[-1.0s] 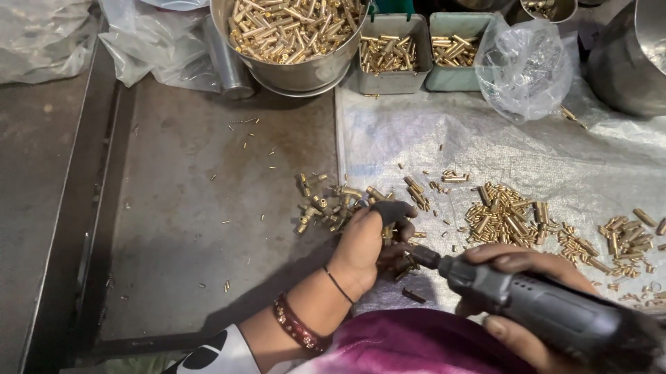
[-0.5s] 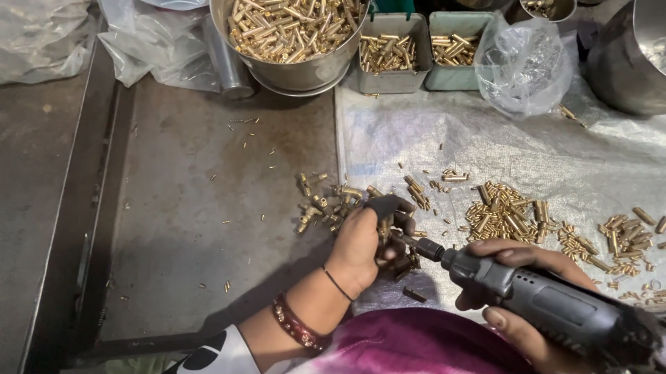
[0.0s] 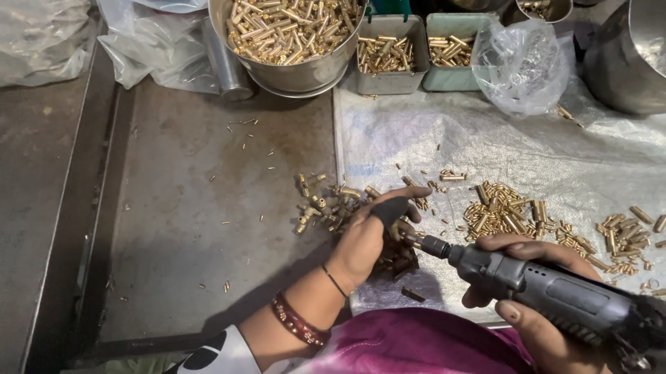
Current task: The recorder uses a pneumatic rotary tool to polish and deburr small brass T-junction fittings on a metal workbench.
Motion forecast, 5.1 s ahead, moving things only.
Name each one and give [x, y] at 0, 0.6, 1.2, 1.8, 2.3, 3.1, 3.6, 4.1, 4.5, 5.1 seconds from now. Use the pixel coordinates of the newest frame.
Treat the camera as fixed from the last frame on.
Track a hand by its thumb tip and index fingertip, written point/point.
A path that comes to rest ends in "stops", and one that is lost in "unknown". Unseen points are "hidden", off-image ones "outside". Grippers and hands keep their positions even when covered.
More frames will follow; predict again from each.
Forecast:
grey pneumatic rotary tool: [552, 294] [546, 297] [545, 277] [544, 274] [536, 260] [532, 257] [463, 211] [174, 190] [182, 191] [182, 191]
brass T-junction fitting: [401, 231] [395, 230] [392, 229] [393, 230] [364, 214] hidden hidden hidden hidden hidden
handful of brass fittings: hidden hidden hidden hidden hidden hidden hidden [401, 190] [402, 184] [379, 185]
small bunch of brass fittings: [310, 191] [310, 191] [310, 191] [310, 191] [310, 191] [310, 191] [310, 191] [310, 191] [310, 191] [297, 198]
left hand: [397, 197]/[427, 194] [392, 203]/[412, 222] [382, 203]/[400, 209] [381, 205]/[404, 208] [349, 194]/[365, 178] [420, 240]/[411, 206] [445, 285]/[440, 220] [209, 220]/[199, 214] [269, 204]/[266, 158] [312, 204]/[305, 196]
right hand: [498, 305]/[511, 252] [484, 309]/[498, 259] [497, 288]/[497, 242] [499, 285]/[498, 238] [514, 262]/[493, 261] [511, 259]/[493, 262] [468, 229]/[455, 199] [427, 224]/[426, 196] [399, 191]/[402, 173] [370, 196]/[378, 176]

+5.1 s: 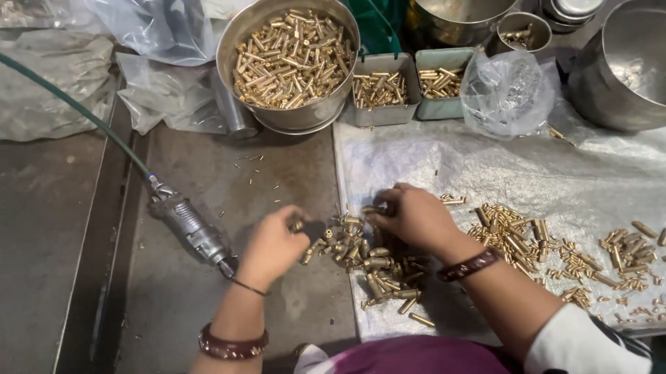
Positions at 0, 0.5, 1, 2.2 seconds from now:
handful of brass fittings: [379, 209] [414, 187] [345, 228] [460, 261]
small bunch of brass fittings: [300, 225] [301, 239] [307, 235] hidden
left hand: [315, 230]/[308, 222] [307, 257]/[320, 238] [309, 232]/[312, 225] [470, 256]/[478, 235]
right hand: [371, 220]/[378, 200] [397, 201]/[400, 183] [350, 230]/[344, 216] [484, 208]/[432, 224]

